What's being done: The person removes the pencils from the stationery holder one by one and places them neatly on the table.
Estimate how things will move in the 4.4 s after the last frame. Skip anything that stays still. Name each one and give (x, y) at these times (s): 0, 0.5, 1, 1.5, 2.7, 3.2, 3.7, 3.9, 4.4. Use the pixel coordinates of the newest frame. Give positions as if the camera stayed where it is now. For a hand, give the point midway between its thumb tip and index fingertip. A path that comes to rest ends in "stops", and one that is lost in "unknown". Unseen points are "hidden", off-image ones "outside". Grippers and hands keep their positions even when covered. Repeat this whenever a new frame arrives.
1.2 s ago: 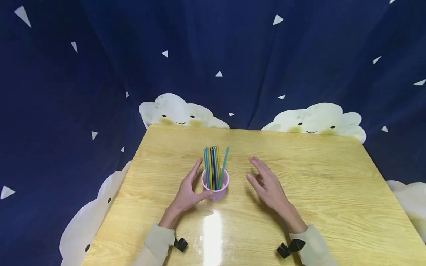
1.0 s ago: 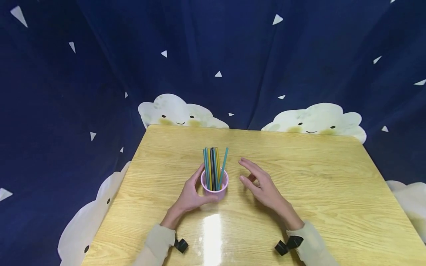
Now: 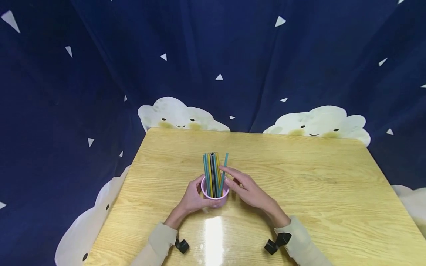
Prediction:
teal pencil: (224, 175) (224, 174) (223, 174) (223, 174) (225, 173) (228, 171) (236, 165) (242, 164) (243, 173)
right hand: (225, 174) (225, 173) (224, 174) (224, 174) (227, 172) (231, 168) (241, 161) (247, 158) (246, 165)

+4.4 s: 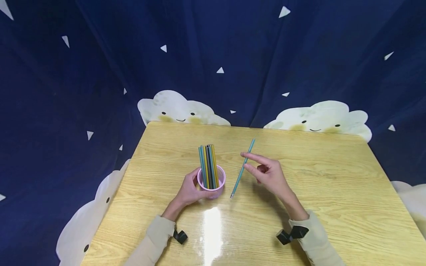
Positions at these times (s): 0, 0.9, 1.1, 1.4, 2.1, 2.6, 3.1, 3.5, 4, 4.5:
teal pencil: (243, 168) (235, 183) (234, 183) (234, 184) (233, 184) (234, 185) (233, 185) (232, 186) (224, 186) (224, 186)
right hand: (246, 161) (235, 174) (235, 175) (234, 175) (234, 176) (234, 177) (234, 178) (234, 178) (234, 176) (229, 173)

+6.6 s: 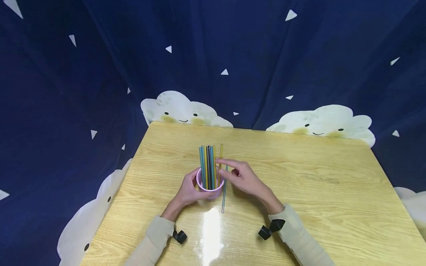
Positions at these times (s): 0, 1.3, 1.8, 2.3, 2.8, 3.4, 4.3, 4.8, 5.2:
yellow pencil: (220, 166) (225, 162) (229, 160) (237, 158) (243, 162) (239, 182) (235, 185) stops
right hand: (219, 167) (226, 162) (231, 159) (240, 156) (246, 159) (240, 174) (236, 176) stops

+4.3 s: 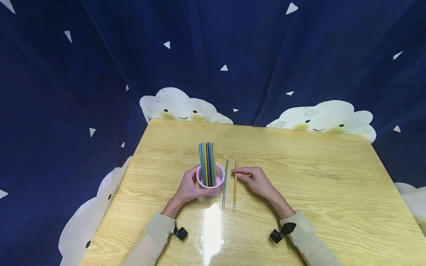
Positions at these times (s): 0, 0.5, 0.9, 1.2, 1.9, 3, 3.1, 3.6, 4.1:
yellow pencil: (236, 183) (234, 182) (232, 182) (232, 182) (227, 184) stops
right hand: (236, 173) (235, 174) (233, 174) (232, 175) (233, 175) (219, 167) (218, 167) (213, 167) (216, 167)

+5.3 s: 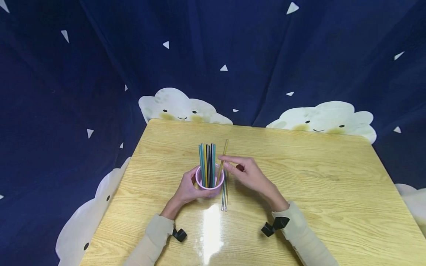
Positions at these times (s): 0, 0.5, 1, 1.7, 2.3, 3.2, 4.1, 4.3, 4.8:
yellow pencil: (222, 162) (227, 159) (234, 162) (237, 176) (234, 182) (228, 186) stops
right hand: (223, 162) (231, 156) (237, 158) (238, 169) (235, 174) (234, 177) (226, 170) (223, 169) (217, 168)

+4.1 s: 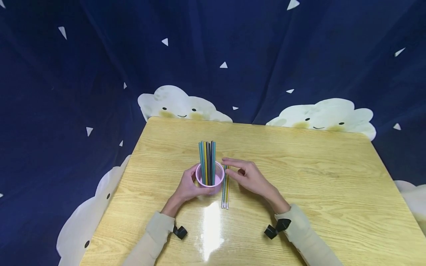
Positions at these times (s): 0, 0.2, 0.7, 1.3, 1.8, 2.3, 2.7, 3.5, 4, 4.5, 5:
teal pencil: (214, 163) (214, 163) (214, 163) (214, 164) (215, 164) (218, 163) (219, 162) (222, 161) (225, 159) (231, 155) (235, 158)
right hand: (226, 168) (223, 167) (217, 166) (212, 165) (214, 166) (218, 164) (220, 162) (223, 160) (227, 156) (234, 150) (238, 152)

